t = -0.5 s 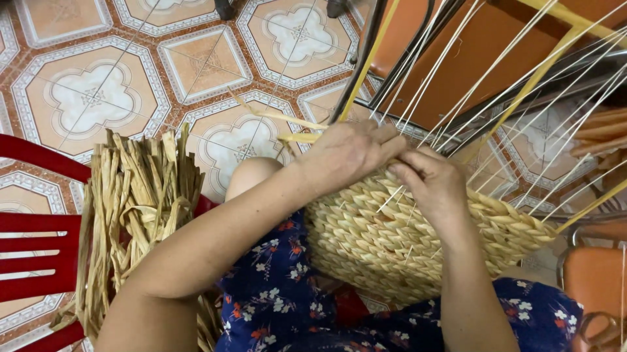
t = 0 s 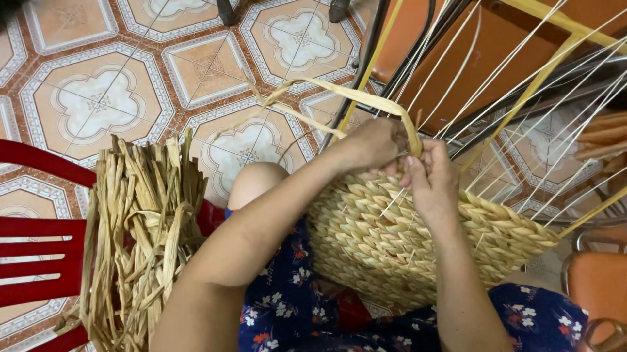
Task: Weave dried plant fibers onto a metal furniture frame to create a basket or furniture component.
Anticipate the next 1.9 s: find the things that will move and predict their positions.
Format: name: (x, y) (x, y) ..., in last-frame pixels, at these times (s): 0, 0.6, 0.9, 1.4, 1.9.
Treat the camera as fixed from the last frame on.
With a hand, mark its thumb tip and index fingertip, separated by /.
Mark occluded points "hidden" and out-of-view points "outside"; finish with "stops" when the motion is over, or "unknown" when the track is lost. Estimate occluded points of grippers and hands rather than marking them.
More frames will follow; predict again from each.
woven basket on yellow metal frame: (441, 205) (444, 199) (448, 199) (455, 195) (451, 188)
dried fiber strand: (348, 94) (502, 75) (485, 78) (291, 125) (304, 150)
dried fiber strand: (312, 122) (270, 169) (276, 182) (345, 176) (344, 191)
left hand: (401, 144)/(402, 148) (408, 150)/(413, 111) (385, 153)/(382, 131) (323, 135)/(324, 134) (316, 152)/(317, 148)
right hand: (412, 156)/(412, 149) (397, 159)/(389, 158) (393, 156)/(393, 154) (401, 152)/(402, 145) (534, 254)/(532, 242)

